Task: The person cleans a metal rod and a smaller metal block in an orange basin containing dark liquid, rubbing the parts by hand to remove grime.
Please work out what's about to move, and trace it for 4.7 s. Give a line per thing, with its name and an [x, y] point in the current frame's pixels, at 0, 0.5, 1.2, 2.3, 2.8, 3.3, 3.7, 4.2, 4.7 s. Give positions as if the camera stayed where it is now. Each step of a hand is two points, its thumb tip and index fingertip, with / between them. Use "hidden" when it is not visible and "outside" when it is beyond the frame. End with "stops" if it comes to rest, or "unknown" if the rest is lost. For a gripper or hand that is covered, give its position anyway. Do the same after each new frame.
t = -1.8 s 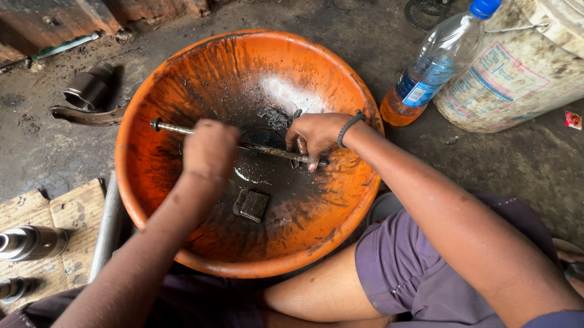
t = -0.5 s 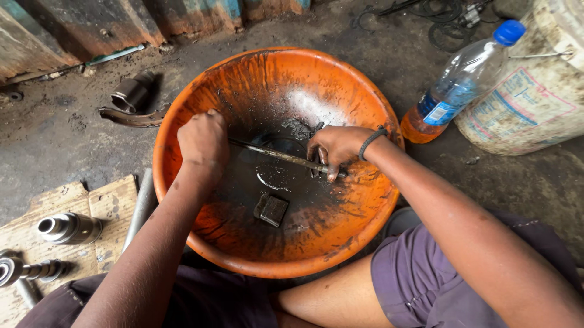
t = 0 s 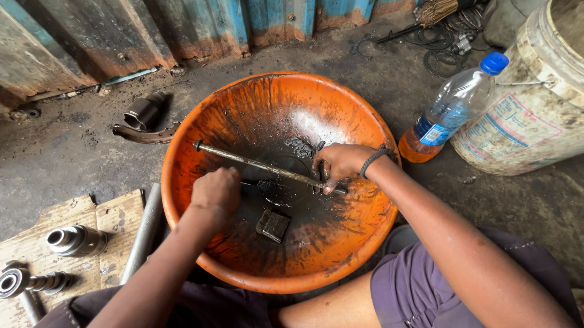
left hand: [232, 184]/[234, 186] [233, 166]/[233, 163] [221, 152]/[223, 156] [259, 172]/[257, 165] [260, 169]/[262, 169] [223, 153]/[224, 153] [278, 179]/[283, 179] [261, 176]/[261, 171] [218, 154]/[222, 154]
right hand: [329, 194]/[317, 168] [329, 195]/[320, 175] [327, 196]/[319, 179] [327, 199]/[318, 181] [328, 199]/[317, 179] [327, 198]/[316, 180] [328, 197]/[317, 180] [327, 199]/[313, 180] [328, 199]/[311, 178]

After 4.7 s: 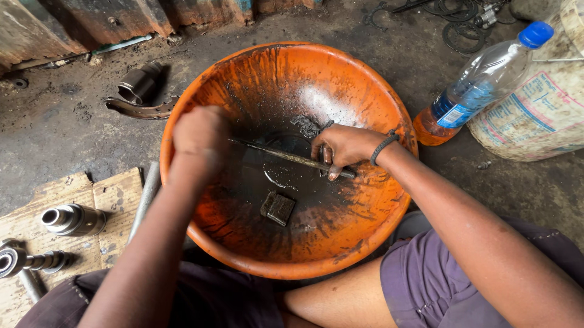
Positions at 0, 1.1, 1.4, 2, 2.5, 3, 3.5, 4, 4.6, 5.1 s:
left hand: [216, 129]/[219, 129] [248, 143]/[251, 142] [241, 136]/[243, 137] [254, 144]/[258, 143] [242, 138]/[245, 138] [244, 143]/[246, 142] [246, 157]/[256, 135] [238, 152]/[244, 147] [240, 142]/[244, 135] [238, 160]/[236, 132]
right hand: [333, 181]/[315, 157] [332, 184]/[317, 160] [331, 183]/[315, 159] [330, 184]/[312, 158] [330, 181]/[320, 158] [330, 184]/[317, 161] [336, 190]/[335, 165] [338, 188]/[342, 172] [344, 195]/[344, 171] [338, 184]/[341, 163]

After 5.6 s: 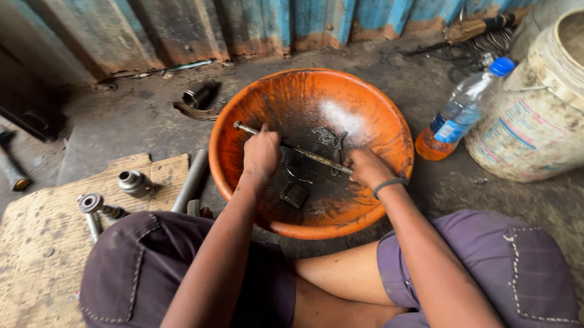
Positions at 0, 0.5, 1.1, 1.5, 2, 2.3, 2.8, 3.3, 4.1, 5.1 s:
left hand: [271, 146]/[273, 145] [271, 142]/[274, 141] [276, 137]/[284, 131] [298, 148]/[299, 146] [308, 149]/[316, 145] [299, 147]/[309, 140] [304, 152]/[314, 146] [315, 162]/[324, 151] [311, 158]/[319, 155] [268, 129]/[270, 124]
right hand: [352, 177]/[347, 164] [356, 171]/[350, 163] [357, 173]/[345, 161] [355, 170]/[344, 159] [357, 171]/[342, 157] [351, 176]/[342, 158] [347, 175]/[345, 159] [348, 176]/[344, 159] [347, 179]/[344, 160] [339, 174]/[346, 163]

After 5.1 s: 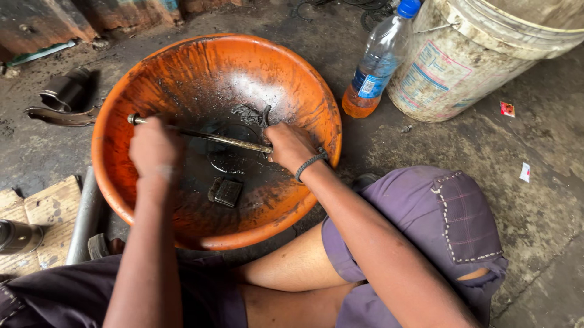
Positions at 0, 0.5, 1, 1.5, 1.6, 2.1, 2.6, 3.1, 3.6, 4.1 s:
long metal rod with forked bracket: [201, 135] [208, 136] [213, 137] [205, 136] [206, 136] [208, 138] [205, 133] [204, 134] [206, 142] [207, 141]
small dark scrubbing rag: hidden hidden [203, 150] [222, 161] [221, 162] [185, 139] [217, 141] [230, 143] [242, 146] [254, 148]
left hand: [172, 126]/[173, 120] [198, 134]/[199, 131] [183, 141]/[179, 130] [205, 163]/[204, 157] [203, 160]/[202, 157] [187, 137]/[176, 132] [211, 144]/[217, 129] [183, 132]/[180, 125] [212, 149]/[210, 134] [246, 149]/[249, 139]

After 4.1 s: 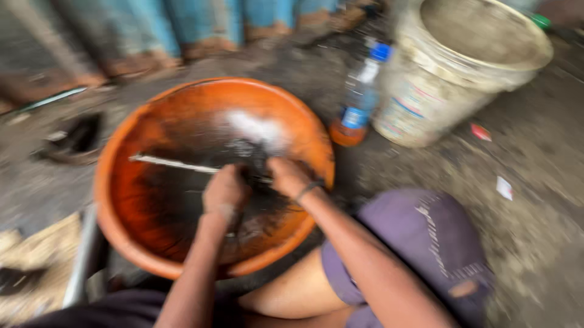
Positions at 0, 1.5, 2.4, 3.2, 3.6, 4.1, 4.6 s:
long metal rod with forked bracket: [205, 169] [204, 163] [208, 165] [208, 162] [204, 163] [200, 165] [225, 174]
small dark scrubbing rag: [250, 175] [238, 166] [246, 166] [248, 161] [249, 158] [237, 158] [207, 190]
left hand: [242, 176]/[245, 166] [231, 185]/[233, 179] [241, 191]/[260, 164] [226, 177]/[227, 176] [243, 182]/[248, 179] [229, 182]/[233, 178] [196, 194]/[194, 190]
right hand: [272, 180]/[268, 171] [273, 183]/[272, 171] [273, 185]/[271, 173] [272, 181]/[273, 171] [272, 181]/[274, 164] [269, 187]/[271, 168] [291, 173]/[280, 169]

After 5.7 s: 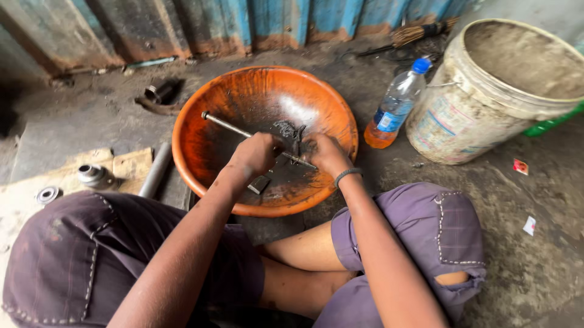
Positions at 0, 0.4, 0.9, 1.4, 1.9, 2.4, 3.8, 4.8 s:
small dark scrubbing rag: [279, 149] [293, 150] [279, 140] [266, 131] [279, 140] [291, 149] hidden [278, 144]
left hand: [277, 156]/[286, 154] [284, 159]/[297, 154] [253, 140]/[260, 137] [257, 142]/[271, 131] [249, 150]/[250, 149] [280, 156]/[290, 152] [237, 139]/[238, 136] [272, 146]/[281, 138]
right hand: [303, 158]/[306, 141] [309, 164]/[302, 152] [305, 161]/[307, 156] [306, 162]/[308, 156] [305, 160]/[308, 156] [306, 157]/[310, 146] [304, 161]/[309, 147] [301, 158]/[305, 151]

